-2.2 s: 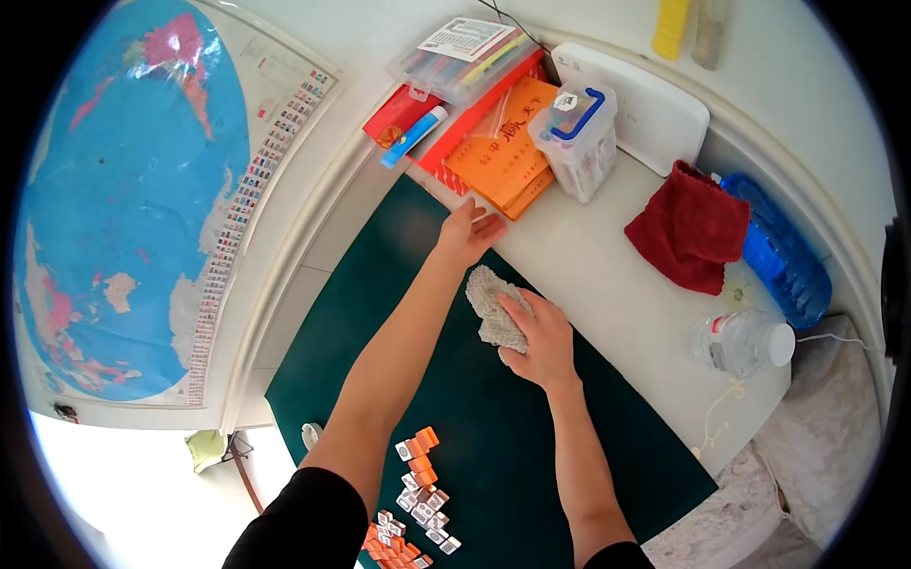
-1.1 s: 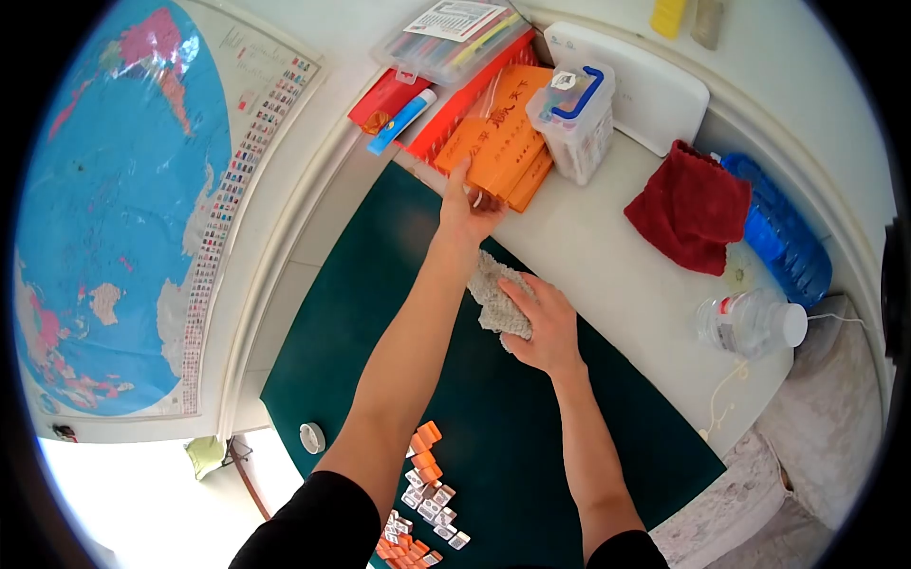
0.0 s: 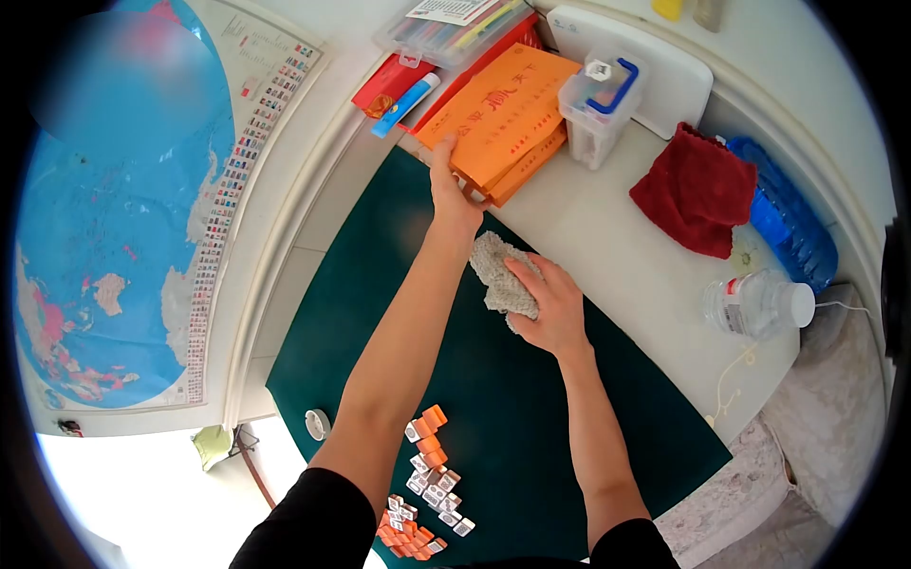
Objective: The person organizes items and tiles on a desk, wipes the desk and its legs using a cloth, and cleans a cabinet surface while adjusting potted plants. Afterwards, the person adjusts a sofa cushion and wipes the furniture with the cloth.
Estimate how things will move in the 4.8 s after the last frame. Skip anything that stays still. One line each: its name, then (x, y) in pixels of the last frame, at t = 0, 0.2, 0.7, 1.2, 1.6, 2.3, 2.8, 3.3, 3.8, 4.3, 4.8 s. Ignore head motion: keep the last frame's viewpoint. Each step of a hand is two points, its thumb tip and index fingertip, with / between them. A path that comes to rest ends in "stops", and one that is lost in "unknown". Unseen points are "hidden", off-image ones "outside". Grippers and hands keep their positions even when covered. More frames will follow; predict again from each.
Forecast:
grey cleaning cloth: (503, 275) (503, 274) (503, 276) (502, 275) (503, 274) (493, 259) (509, 282) stops
stack of flat orange boxes: (501, 121) (503, 134) (436, 194) (374, 211) (373, 181) stops
clear marker box with blue handle: (599, 108) (599, 108) (599, 108) (599, 108) (599, 108) (649, 170) (560, 84) (526, 61) stops
flat clear pen case with white label: (453, 26) (453, 26) (453, 26) (453, 26) (453, 26) (453, 26) (453, 26) (453, 26) (456, 21) (461, 22) (409, 135)
left hand: (449, 136)/(463, 147) (448, 149)/(463, 161) (377, 216)/(390, 211) (326, 238)/(337, 230) (324, 203)/(336, 198) (651, 214)/(674, 148) (566, 125)/(532, 81) (535, 84)/(500, 72) (439, 58)/(413, 62) (423, 32)/(417, 47) (348, 186)/(367, 173)

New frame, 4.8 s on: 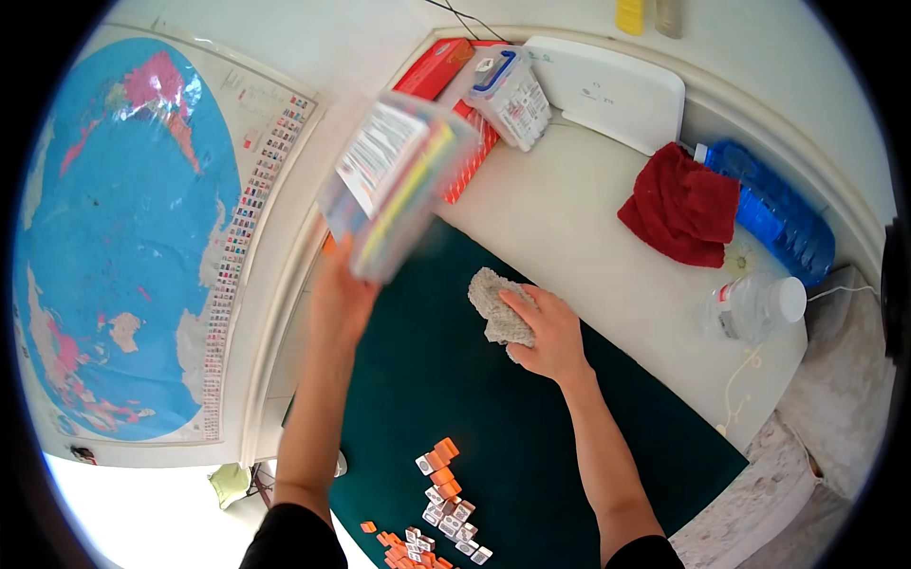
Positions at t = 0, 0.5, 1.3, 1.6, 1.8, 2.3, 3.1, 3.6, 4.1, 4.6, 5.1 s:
grey cleaning cloth: (503, 307) (503, 313) (501, 314) (502, 313) (501, 312) (501, 311) (500, 311) (502, 311) (474, 311) (542, 431) (555, 528)
flat clear pen case with white label: (396, 182) (481, 217) (504, 195) stops
blue tube with white cap: (390, 156) (390, 156) (390, 156) (390, 156) (397, 145) (312, 244) (343, 295) (355, 313) stops
left hand: (343, 233)/(362, 219) (458, 247)/(464, 247) (496, 229)/(498, 230) (428, 195)/(419, 200) (395, 156)/(386, 153) (308, 262)/(304, 267) (412, 144)/(412, 142) (454, 385)/(441, 355) (468, 427)/(445, 385) (399, 561)/(393, 551) outside
right hand: (514, 338)/(507, 294) (514, 340)/(506, 295) (511, 345)/(502, 302) (511, 345)/(502, 301) (511, 342)/(502, 300) (514, 340)/(503, 299) (512, 340)/(501, 299) (514, 341)/(505, 298) (487, 338)/(473, 299) (563, 459)/(530, 443) (554, 540)/(550, 526)

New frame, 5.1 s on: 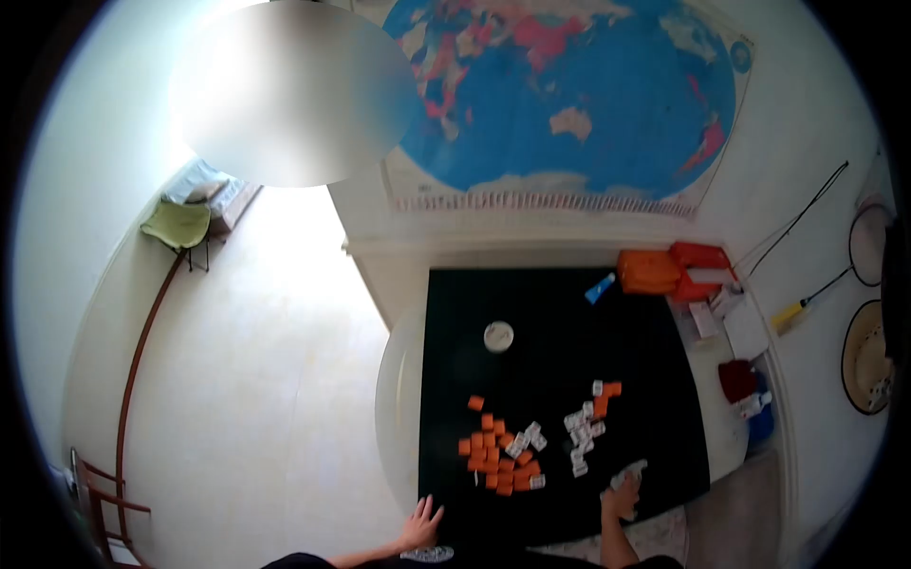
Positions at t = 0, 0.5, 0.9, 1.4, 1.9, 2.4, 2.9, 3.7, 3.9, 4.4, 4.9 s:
grey cleaning cloth: (628, 477) (500, 492) (504, 492) (578, 500) (590, 497) (593, 448) (604, 455) (553, 504) (554, 502) (493, 510) (495, 511)
pile of orange and white mahjong tiles: (538, 442) (519, 450) (513, 452) (522, 450) (528, 449) (538, 431) (547, 411) stops
small clear plastic box: hidden hidden hidden hidden hidden hidden hidden (559, 430) (496, 424) (446, 308) (447, 284)
left hand: (436, 532)/(443, 508) (418, 534)/(422, 524) (404, 474)/(401, 461) (475, 461)/(470, 436) (476, 501)/(473, 471) (514, 464)/(523, 435) (552, 444)/(561, 433) (561, 424)/(555, 424) (496, 425)/(489, 426) (433, 303)/(431, 302) (391, 402)/(400, 379)
right hand: (612, 491)/(628, 473) (482, 504)/(498, 483) (495, 505)/(507, 482) (585, 509)/(604, 492) (567, 511)/(602, 493) (574, 451)/(599, 432) (596, 481)/(605, 455) (538, 521)/(548, 500) (537, 521)/(550, 497) (468, 530)/(482, 511) (471, 527)/(491, 508)

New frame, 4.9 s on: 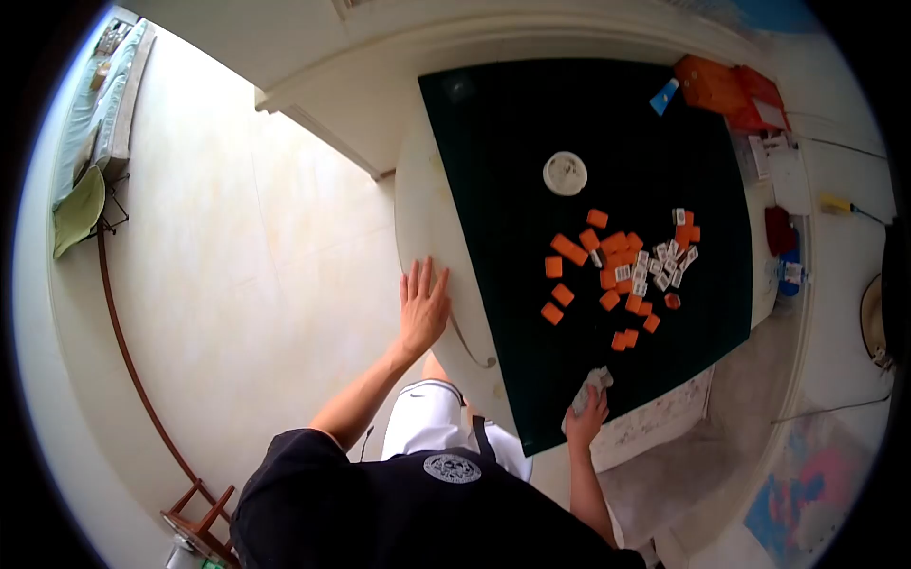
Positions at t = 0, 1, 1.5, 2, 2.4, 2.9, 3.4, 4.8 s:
grey cleaning cloth: (592, 388) (538, 416) (450, 322) (398, 133) (452, 369) (474, 429) (301, 287) (340, 150)
left hand: (444, 303)/(447, 269) (375, 402)/(378, 395) (330, 406)/(334, 403) (254, 330)/(260, 328) (289, 317)/(296, 315) (298, 336)/(306, 333) (291, 257)/(304, 250) (329, 160)/(330, 146)
right hand: (571, 410)/(589, 387) (541, 440)/(557, 417) (433, 351)/(434, 325) (382, 165)/(379, 147) (441, 406)/(439, 391) (481, 429)/(494, 422) (306, 272)/(309, 266) (331, 158)/(335, 147)

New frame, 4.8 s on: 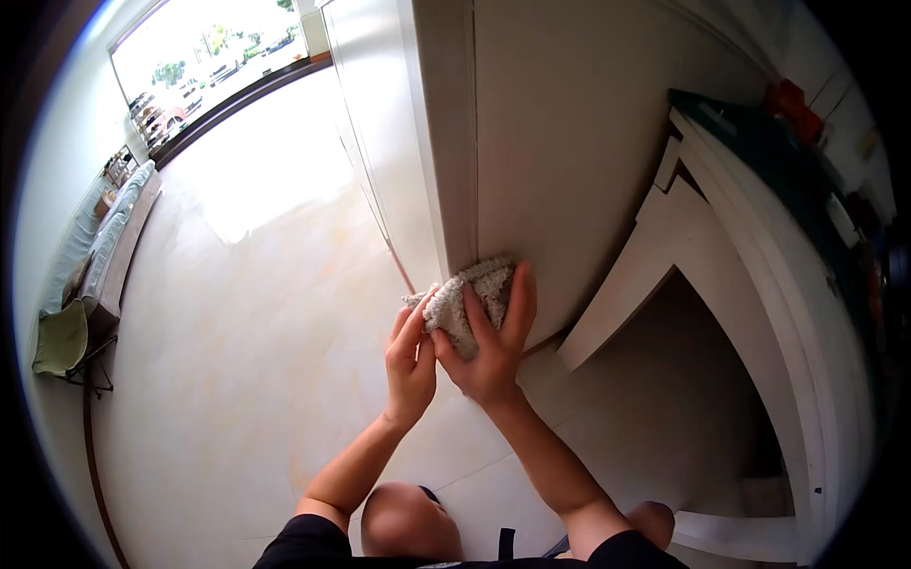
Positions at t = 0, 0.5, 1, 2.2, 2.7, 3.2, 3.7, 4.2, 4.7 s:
grey cleaning cloth: (467, 302) (470, 189) (474, 205) (464, 212) (462, 253) (451, 231) (561, 270) (681, 298) (691, 307)
left hand: (429, 334)/(432, 296) (425, 343)/(408, 303) (422, 339)/(409, 303) (429, 330)/(419, 297) (413, 328)/(404, 296) (411, 332)/(409, 306) (402, 330)/(403, 304) (385, 334)/(386, 305) (385, 334)/(386, 309)
right hand: (450, 321)/(467, 285) (482, 185)/(479, 127) (468, 216)/(460, 169) (476, 217)/(460, 166) (479, 240)/(471, 194) (466, 205)/(476, 155) (570, 274)/(573, 238) (681, 292)/(688, 262) (687, 293)/(697, 257)

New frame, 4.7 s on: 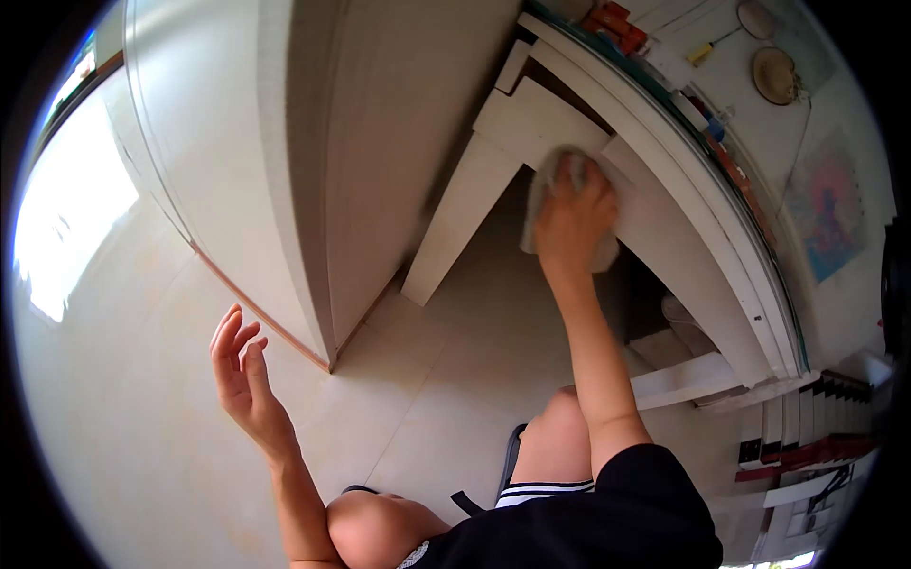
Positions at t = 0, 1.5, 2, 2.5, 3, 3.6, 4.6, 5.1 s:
grey cleaning cloth: (567, 206) (754, 383) (777, 406) (724, 259) (744, 307) (756, 383) (495, 172) (422, 295)
left hand: (253, 348)/(240, 315) (547, 364)/(562, 362) (728, 291)/(751, 269) (585, 274)/(608, 236) (560, 267)/(581, 239) (642, 284)/(654, 266) (332, 228)/(340, 178) (324, 238)/(349, 206)
right hand: (558, 194)/(564, 159) (766, 386)/(774, 373) (784, 408)/(796, 397) (675, 206)/(684, 177) (708, 264)/(720, 248) (763, 382)/(775, 380) (471, 161)/(465, 134) (408, 302)/(402, 292)

